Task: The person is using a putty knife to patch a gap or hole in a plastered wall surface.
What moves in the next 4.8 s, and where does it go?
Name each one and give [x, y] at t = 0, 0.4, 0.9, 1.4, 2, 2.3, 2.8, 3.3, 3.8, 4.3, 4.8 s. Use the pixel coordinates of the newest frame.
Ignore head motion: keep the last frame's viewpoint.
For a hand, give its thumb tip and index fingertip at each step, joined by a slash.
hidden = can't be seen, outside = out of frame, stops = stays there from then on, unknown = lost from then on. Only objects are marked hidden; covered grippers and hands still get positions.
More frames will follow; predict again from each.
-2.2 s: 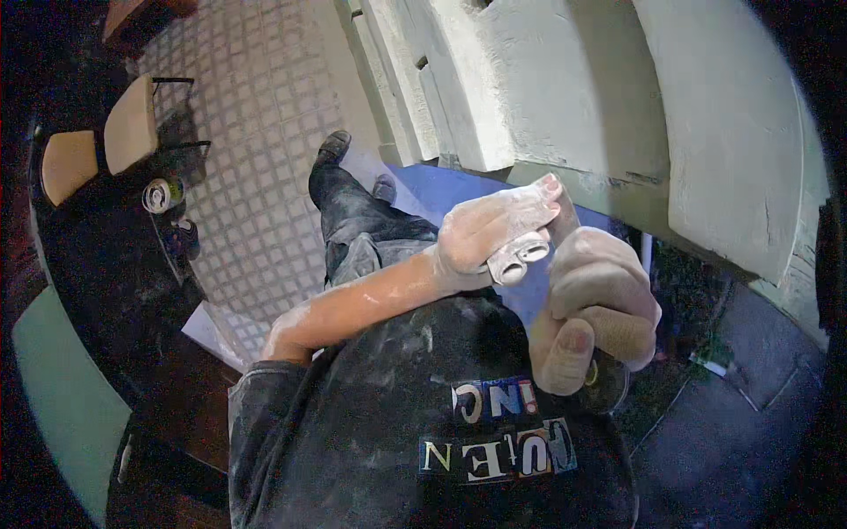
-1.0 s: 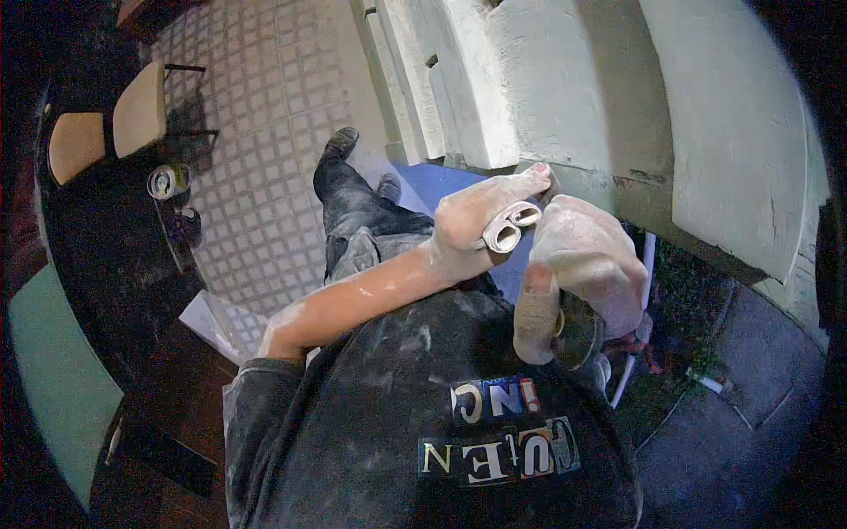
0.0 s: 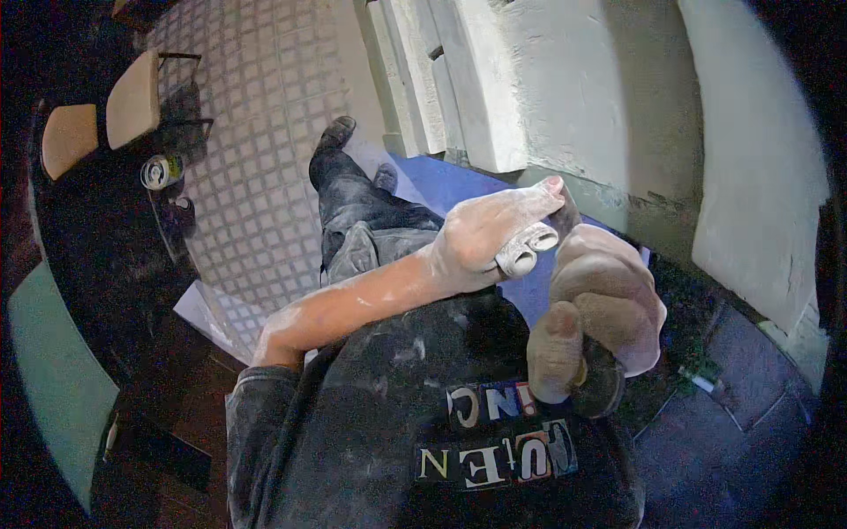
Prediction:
putty knife with black and yellow handle: [569, 222] [557, 332] [551, 215] [540, 196] [515, 189] [536, 197] [533, 194] [532, 219] [534, 232] [548, 202] [541, 223]
rolled piece of white sandpaper: [525, 250] [511, 229] [515, 233] [450, 135] [449, 142] [454, 141] [444, 134] [449, 146] [500, 240] [523, 223] [518, 258]
left hand: [532, 231]/[543, 189] [525, 226]/[536, 179] [526, 228]/[537, 179] [461, 132]/[474, 97] [463, 143]/[481, 111] [463, 140]/[479, 108] [466, 135]/[478, 108] [463, 148]/[476, 119] [508, 242]/[530, 172] [527, 244]/[547, 169] [521, 272]/[539, 194]
right hand: [527, 302]/[541, 289] [511, 265]/[522, 258] [549, 307]/[564, 308] [521, 254]/[553, 239] [487, 304]/[505, 300] [474, 297]/[497, 296] [456, 313]/[494, 302] [497, 284]/[528, 239] [482, 323]/[523, 251] [529, 244]/[533, 225] [505, 272]/[522, 247]

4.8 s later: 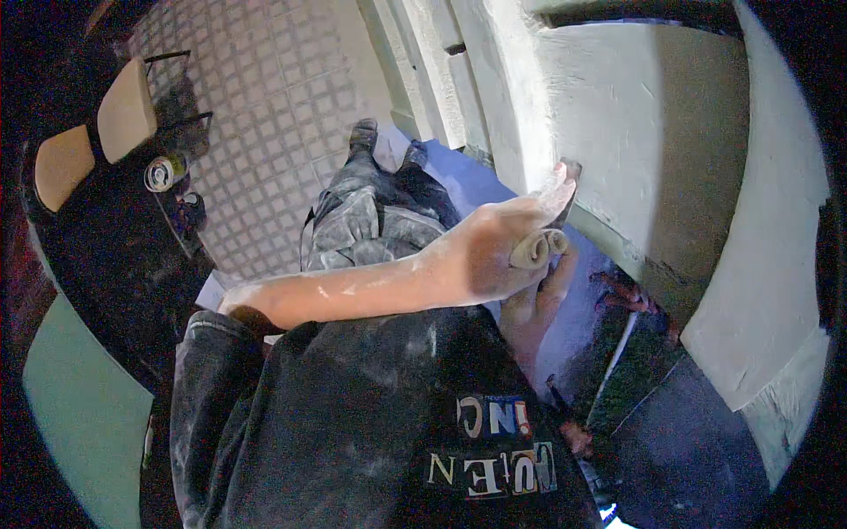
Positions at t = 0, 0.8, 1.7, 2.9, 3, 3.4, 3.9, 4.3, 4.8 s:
putty knife with black and yellow handle: [564, 209] [567, 160] [565, 128] [560, 171] [555, 220] [561, 198] [553, 230] [557, 215] [549, 193]
rolled piece of white sandpaper: [537, 249] [546, 228] [537, 202] [530, 200] [535, 180] [534, 166] [534, 195] [536, 185] [525, 158]
left hand: [540, 262]/[563, 184] [553, 253]/[569, 203] [550, 224]/[570, 144] [548, 223]/[569, 155] [550, 210]/[569, 139] [555, 202]/[566, 134] [557, 216]/[568, 148] [557, 204]/[568, 130] [543, 189]/[559, 120]
right hand: [525, 259]/[543, 231] [525, 248]/[546, 222] [526, 217]/[537, 197] [516, 235]/[525, 209] [518, 237]/[526, 213] [537, 204]/[538, 186] [538, 231]/[544, 215] [543, 217]/[542, 194] [530, 201]/[528, 189]

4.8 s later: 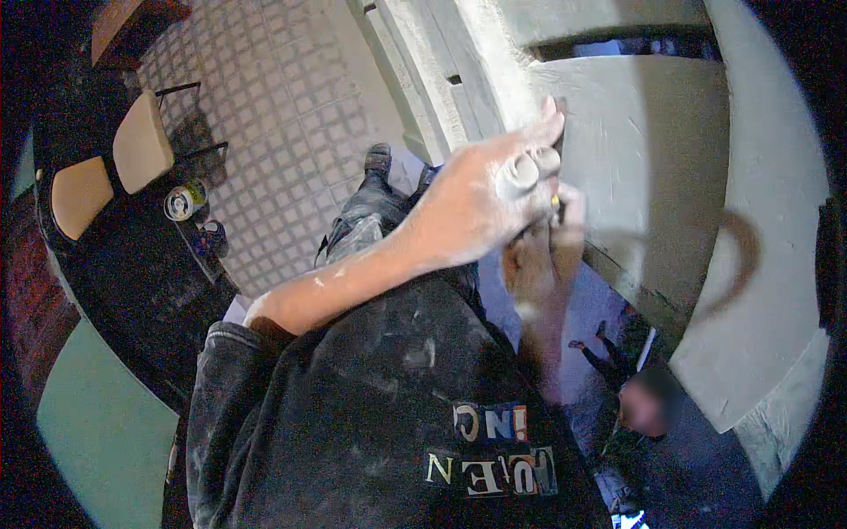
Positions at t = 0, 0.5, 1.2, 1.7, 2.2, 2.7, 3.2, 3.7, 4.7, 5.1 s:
putty knife with black and yellow handle: [555, 202] [561, 245] [538, 223] [534, 223] [539, 261] [536, 258] [558, 200] [582, 190] [581, 184] [578, 174]
rolled piece of white sandpaper: [527, 171] [533, 215] [508, 191] [507, 192] [532, 194] [533, 168] [544, 152] [547, 174] [551, 154] [542, 140]
left hand: [545, 199]/[556, 132] [545, 237]/[565, 164] [519, 210]/[531, 147] [526, 210]/[537, 138] [545, 216]/[554, 127] [557, 191]/[554, 86] [559, 177]/[567, 88] [563, 189]/[577, 96] [565, 160]/[569, 88] [563, 161]/[572, 85]
right hand: [536, 211]/[535, 200] [542, 250]/[545, 231] [517, 235]/[516, 213] [521, 223]/[512, 209] [521, 287]/[525, 258] [523, 292]/[532, 253] [566, 185]/[556, 147] [568, 207]/[560, 170] [576, 201]/[562, 160] [570, 207]/[556, 174]

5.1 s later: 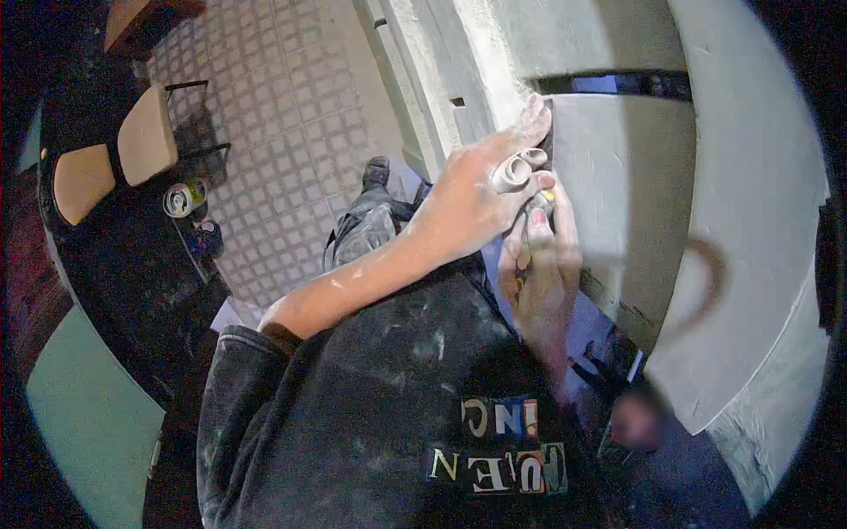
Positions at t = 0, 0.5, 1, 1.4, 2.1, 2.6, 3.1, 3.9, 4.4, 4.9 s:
putty knife with black and yellow handle: [545, 197] [553, 206] [549, 186] [554, 214] [546, 200] [540, 178] [543, 216] [541, 185] [543, 196] [539, 183]
rolled piece of white sandpaper: [517, 169] [527, 181] [523, 160] [529, 188] [526, 176] [525, 149] [534, 185] [527, 163] [534, 169] [529, 157]
left hand: [534, 187]/[544, 125] [538, 192]/[547, 133] [544, 182]/[550, 121] [547, 199]/[554, 138] [536, 181]/[541, 119] [529, 163]/[538, 107] [532, 191]/[542, 129] [533, 187]/[539, 123] [528, 183]/[541, 113] [525, 171]/[536, 111]
right hand: [537, 223]/[528, 197] [542, 219]/[538, 190] [548, 206]/[543, 174] [545, 222]/[541, 195] [543, 204]/[533, 178] [544, 185]/[534, 165] [547, 210]/[532, 187] [539, 229]/[526, 195] [549, 206]/[529, 178] [552, 193]/[529, 178]

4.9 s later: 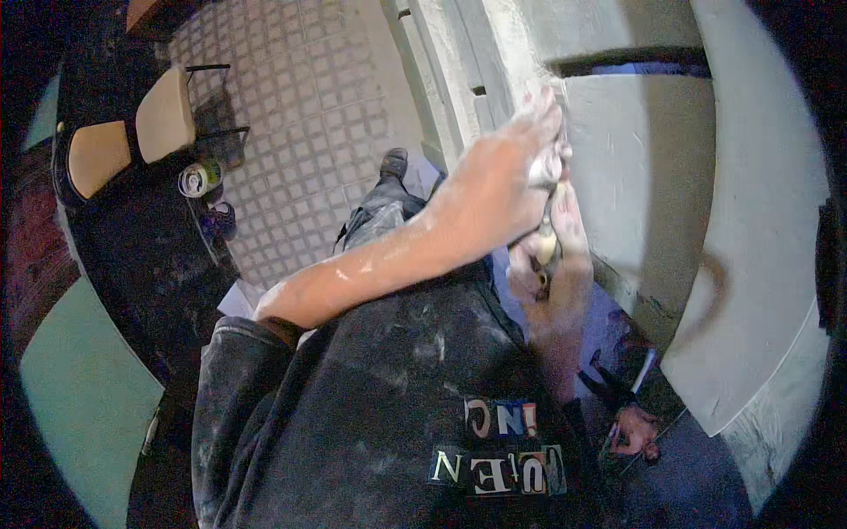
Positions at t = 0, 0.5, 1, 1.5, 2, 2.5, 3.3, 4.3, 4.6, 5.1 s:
putty knife with black and yellow handle: [556, 189] [555, 195] [551, 251] [577, 235] [568, 248] [557, 219] [562, 240] [560, 201] [562, 195] [585, 231]
rolled piece of white sandpaper: [548, 163] [559, 144] [569, 168] [542, 190] [550, 228] [550, 190] [559, 207] [552, 165] [555, 155] [568, 201]
left hand: [543, 176]/[558, 115] [553, 158]/[562, 99] [579, 171]/[583, 96] [554, 198]/[581, 139] [563, 233]/[581, 154] [566, 211]/[578, 132] [567, 221]/[590, 141] [572, 187]/[582, 111] [577, 173]/[586, 97] [590, 222]/[614, 139]
right hand: [569, 201]/[546, 183] [566, 185]/[545, 161] [551, 271]/[539, 254] [565, 277]/[567, 235] [555, 263]/[555, 240] [560, 236]/[546, 207] [562, 243]/[553, 218] [569, 201]/[553, 172] [582, 184]/[566, 163] [582, 205]/[564, 181]

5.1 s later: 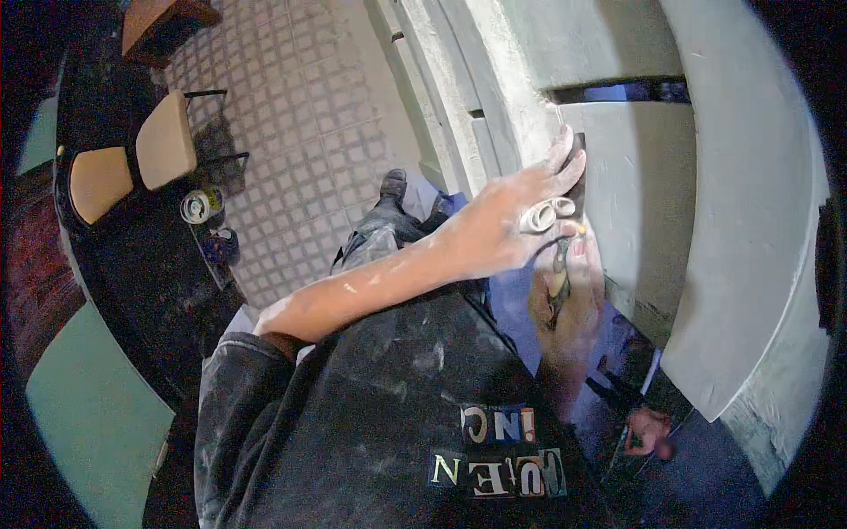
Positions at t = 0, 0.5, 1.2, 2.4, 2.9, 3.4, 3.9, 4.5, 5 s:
putty knife with black and yellow handle: [566, 242] [566, 231] [556, 247] [565, 228] [565, 252] [560, 215] [550, 233] [543, 262] [537, 258]
rolled piece of white sandpaper: [545, 214] [551, 202] [545, 220] [559, 194] [558, 226] [551, 181] [545, 204] [543, 220] [539, 209]
left hand: [569, 233]/[585, 150] [574, 223]/[585, 137] [568, 231]/[580, 146] [577, 215]/[594, 131] [556, 226]/[585, 158] [565, 192]/[565, 116] [554, 211]/[557, 146] [551, 215]/[566, 152] [552, 223]/[559, 151]
right hand: [561, 217]/[544, 196] [577, 230]/[560, 210] [565, 241]/[549, 218] [581, 228]/[557, 251] [574, 244]/[557, 255] [576, 250]/[560, 254] [561, 215]/[537, 213] [554, 239]/[534, 239] [536, 251]/[537, 222]

